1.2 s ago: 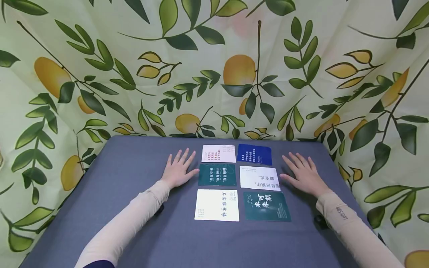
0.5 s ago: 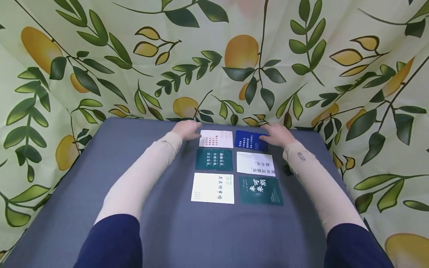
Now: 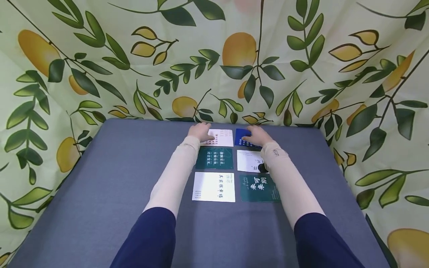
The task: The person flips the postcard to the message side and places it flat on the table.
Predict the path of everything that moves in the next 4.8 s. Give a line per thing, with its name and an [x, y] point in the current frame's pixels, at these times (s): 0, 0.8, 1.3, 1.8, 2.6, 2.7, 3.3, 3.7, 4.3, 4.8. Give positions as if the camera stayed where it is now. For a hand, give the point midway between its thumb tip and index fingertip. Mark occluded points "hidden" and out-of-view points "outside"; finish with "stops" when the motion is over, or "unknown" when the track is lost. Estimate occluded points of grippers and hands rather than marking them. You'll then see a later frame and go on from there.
pale pink postcard with red text: [217, 138] [217, 137] [216, 138] [217, 133] [218, 127] [218, 126] [216, 129] [215, 136] stops
left hand: [214, 132] [209, 139] [207, 133] [205, 126] [207, 120] [207, 121] [205, 133] [204, 141] [203, 144] [203, 140]
right hand: [247, 133] [234, 136] [234, 133] [235, 129] [235, 122] [235, 122] [233, 133] [231, 139] [231, 146] [232, 141]

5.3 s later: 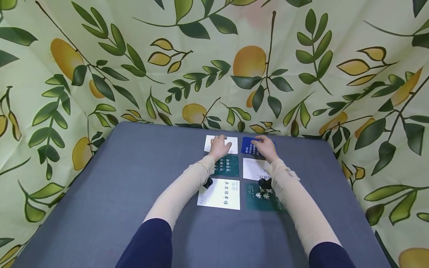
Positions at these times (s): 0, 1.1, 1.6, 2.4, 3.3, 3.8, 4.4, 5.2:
blue postcard with white text: [253, 147] [261, 148] [264, 148] [265, 141] [262, 144] [261, 147] stops
left hand: [231, 141] [250, 143] [252, 139] [251, 137] [249, 146] [248, 149] stops
right hand: [257, 139] [283, 148] [285, 150] [284, 143] [281, 146] [279, 150] [279, 153] [283, 152]

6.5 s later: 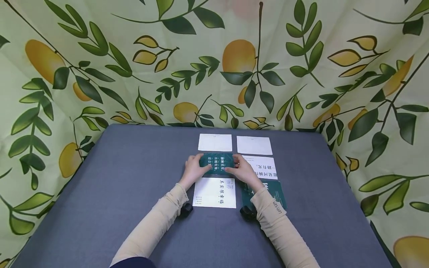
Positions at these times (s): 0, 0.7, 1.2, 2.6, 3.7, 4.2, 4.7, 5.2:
green postcard with three lines of text: [216, 164] [216, 162] [217, 157] [218, 155] [216, 154] [214, 160] stops
left hand: [208, 161] [203, 163] [201, 160] [199, 156] [201, 159] [200, 165] [200, 169] [199, 169]
right hand: [231, 162] [232, 165] [235, 158] [240, 156] [235, 157] [232, 165] [230, 172] [231, 169]

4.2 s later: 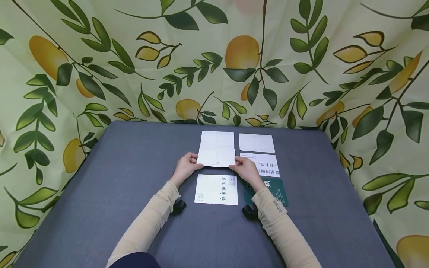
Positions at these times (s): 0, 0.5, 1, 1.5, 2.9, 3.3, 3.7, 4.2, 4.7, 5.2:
left hand: [202, 162] [202, 166] [201, 167] [203, 161] [245, 162] [245, 161] [242, 156] [240, 155] [244, 162] [246, 165]
right hand: [235, 162] [233, 169] [233, 166] [237, 160] [285, 165] [286, 162] [285, 159] [284, 159] [281, 161] [283, 164]

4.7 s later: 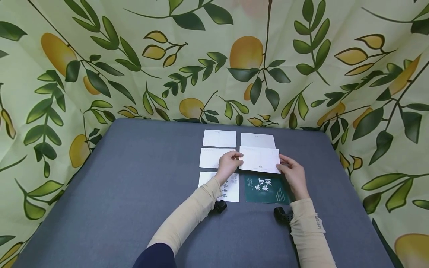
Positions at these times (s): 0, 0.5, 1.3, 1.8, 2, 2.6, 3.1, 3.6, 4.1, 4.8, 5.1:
cream postcard with dark calligraphy: [227, 190] [227, 190] [227, 190] [227, 190] [227, 190] [218, 186] [218, 186] [217, 181] [222, 172] [224, 164] [222, 168]
left hand: [246, 160] [248, 163] [249, 167] [246, 160] [236, 162] [209, 177] [203, 180] [199, 180] [202, 171] [205, 168] [205, 172]
right hand: [282, 160] [284, 163] [282, 166] [277, 165] [268, 164] [243, 178] [240, 182] [238, 181] [244, 172] [248, 163] [241, 172]

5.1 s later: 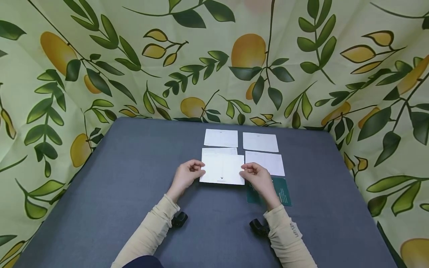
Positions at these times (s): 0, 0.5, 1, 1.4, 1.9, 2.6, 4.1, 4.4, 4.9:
cream postcard with dark calligraphy: [223, 169] [220, 182] [219, 182] [218, 183] [213, 184] stops
green postcard with large calligraphy: [280, 191] [280, 191] [280, 191] [280, 191] [280, 191] [266, 193] [265, 182] stops
left hand: [206, 172] [205, 182] [205, 185] [204, 184] [216, 179] [255, 187] [248, 180] stops
right hand: [243, 172] [237, 182] [237, 184] [236, 184] [239, 177] [289, 178] [292, 180] [293, 177] [296, 176]

